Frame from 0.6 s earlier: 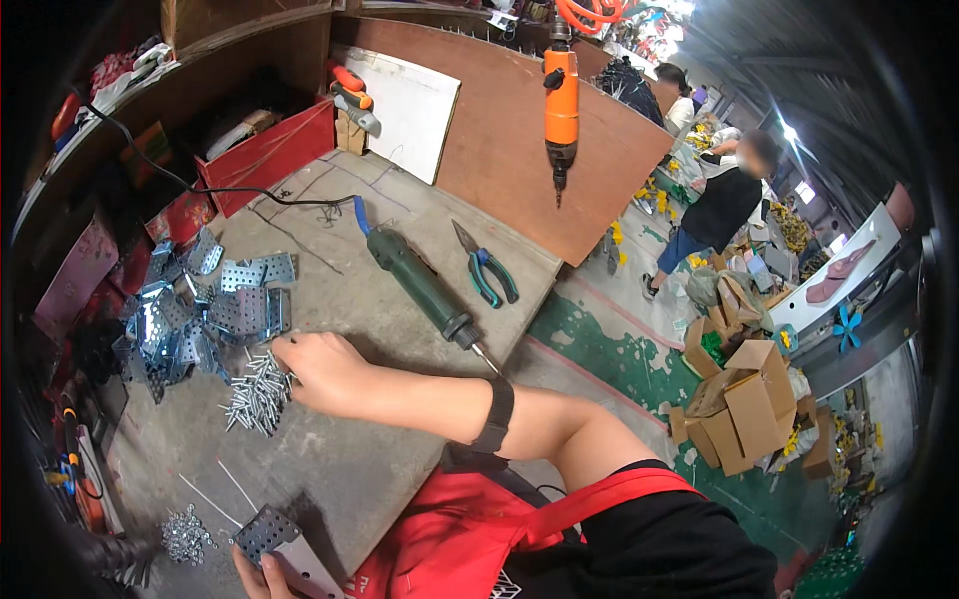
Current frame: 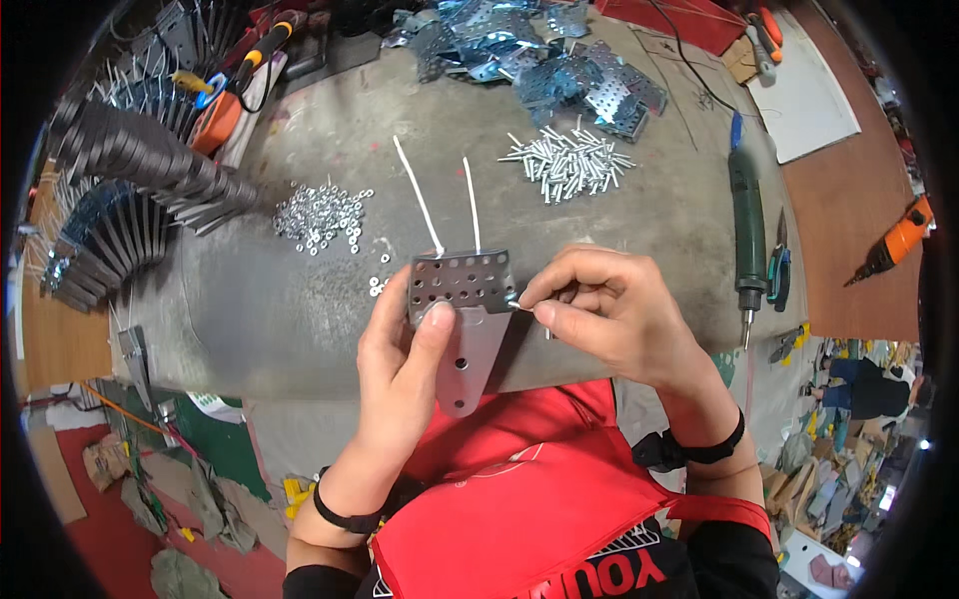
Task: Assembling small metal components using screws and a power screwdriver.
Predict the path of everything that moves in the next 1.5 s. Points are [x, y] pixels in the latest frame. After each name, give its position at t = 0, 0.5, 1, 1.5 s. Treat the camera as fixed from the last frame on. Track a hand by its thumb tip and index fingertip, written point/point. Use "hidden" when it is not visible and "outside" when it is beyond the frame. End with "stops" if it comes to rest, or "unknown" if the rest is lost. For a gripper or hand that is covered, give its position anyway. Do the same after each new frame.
metal bracket with perforated plate and white ties: [466, 319] [468, 319] [483, 338] [468, 293]
small silver screw: [547, 332] [496, 314] [445, 294] hidden
left hand: [444, 305]/[431, 263] [453, 304]/[449, 273] [469, 313]/[465, 279] [459, 311]/[446, 243]
right hand: [548, 314]/[535, 306] [524, 309]/[527, 283] [472, 301]/[461, 281] [483, 390]/[504, 245]

